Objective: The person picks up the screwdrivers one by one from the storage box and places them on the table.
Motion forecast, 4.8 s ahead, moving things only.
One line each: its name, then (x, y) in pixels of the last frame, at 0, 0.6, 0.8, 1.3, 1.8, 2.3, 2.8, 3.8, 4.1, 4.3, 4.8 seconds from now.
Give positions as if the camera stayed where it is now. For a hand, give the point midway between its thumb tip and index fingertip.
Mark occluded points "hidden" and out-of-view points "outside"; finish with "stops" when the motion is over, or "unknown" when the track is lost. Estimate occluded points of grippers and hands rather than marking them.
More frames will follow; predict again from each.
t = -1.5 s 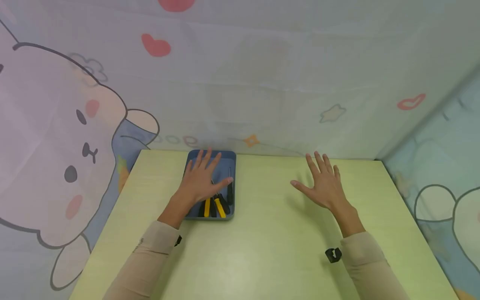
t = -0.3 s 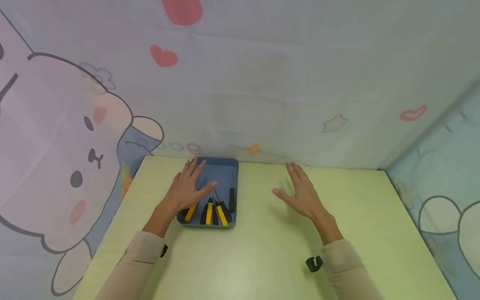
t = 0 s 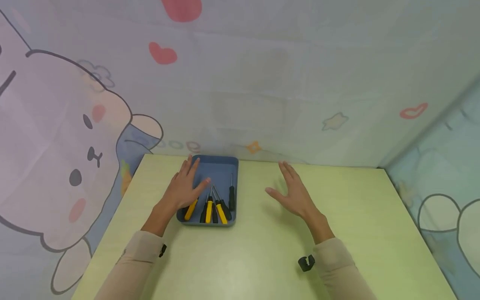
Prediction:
left hand: (204, 168) (192, 166) (190, 168) (190, 168) (189, 173) (188, 178) (188, 178) (188, 178) (189, 178) stops
right hand: (270, 174) (256, 175) (252, 175) (243, 177) (237, 179) (236, 185) (235, 186) (235, 186) (235, 186) stops

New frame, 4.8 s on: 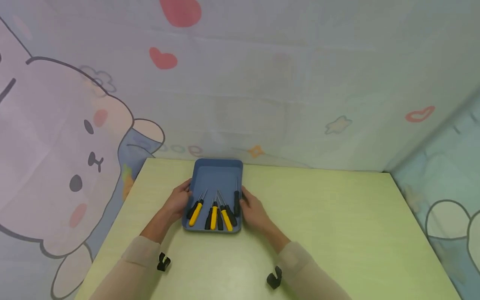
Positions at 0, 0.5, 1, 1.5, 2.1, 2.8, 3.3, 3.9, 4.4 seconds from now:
blue plastic tray: (215, 195) (223, 196) (235, 197) (249, 202) (258, 205) stops
left hand: (193, 183) (200, 184) (210, 186) (222, 189) unknown
right hand: (240, 189) (249, 188) (259, 189) (272, 194) (278, 197) (280, 199) stops

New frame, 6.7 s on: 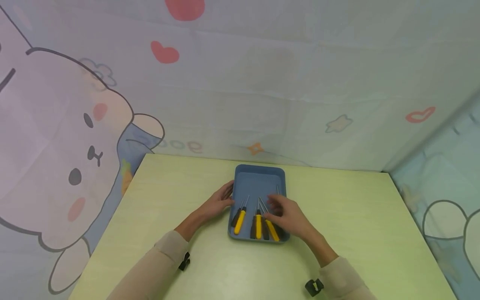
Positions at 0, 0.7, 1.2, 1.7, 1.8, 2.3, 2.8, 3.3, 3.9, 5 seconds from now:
yellow-handled screwdriver: (259, 222) (259, 222) (259, 222) (258, 222) (258, 222) (256, 222) (254, 222) (252, 222) (256, 219) (272, 203)
right hand: (262, 202) (256, 208) (254, 211) (254, 215) (254, 216) (252, 217) (250, 216) (249, 218) (251, 212) (266, 196)

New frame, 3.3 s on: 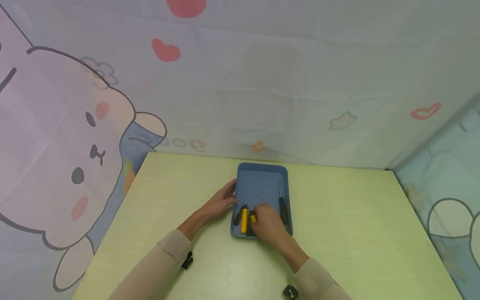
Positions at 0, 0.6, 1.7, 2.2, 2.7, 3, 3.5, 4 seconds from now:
yellow-handled screwdriver: (254, 220) (258, 218) (274, 201) (282, 198) (292, 196) (296, 197) (300, 196) (302, 200)
right hand: (252, 217) (253, 210) (268, 194) (277, 191) (286, 190) (290, 190) (294, 190) (296, 194)

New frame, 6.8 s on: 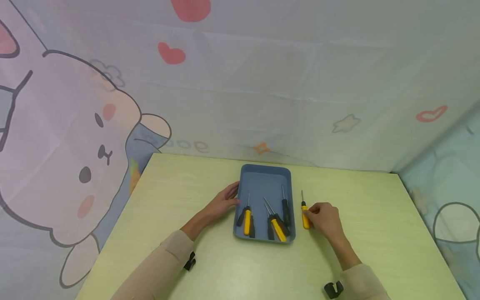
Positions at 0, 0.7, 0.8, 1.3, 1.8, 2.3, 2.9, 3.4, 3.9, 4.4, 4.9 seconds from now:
right hand: (301, 209) (296, 197) (295, 197) (287, 196) (281, 197) (274, 202) (268, 210) (265, 214) (264, 219) (260, 222) (260, 221)

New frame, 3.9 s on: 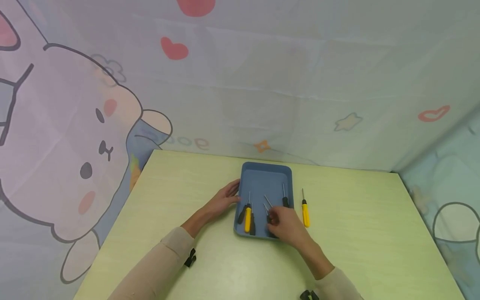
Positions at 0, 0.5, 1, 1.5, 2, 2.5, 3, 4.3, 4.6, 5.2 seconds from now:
black-handled screwdriver: (270, 224) (265, 224) (264, 223) (266, 217) (272, 210) (279, 205) (286, 201) (305, 192) (309, 194) (312, 195)
right hand: (265, 217) (261, 220) (261, 219) (262, 213) (268, 206) (275, 202) (281, 197) (300, 189) (304, 189) (307, 189)

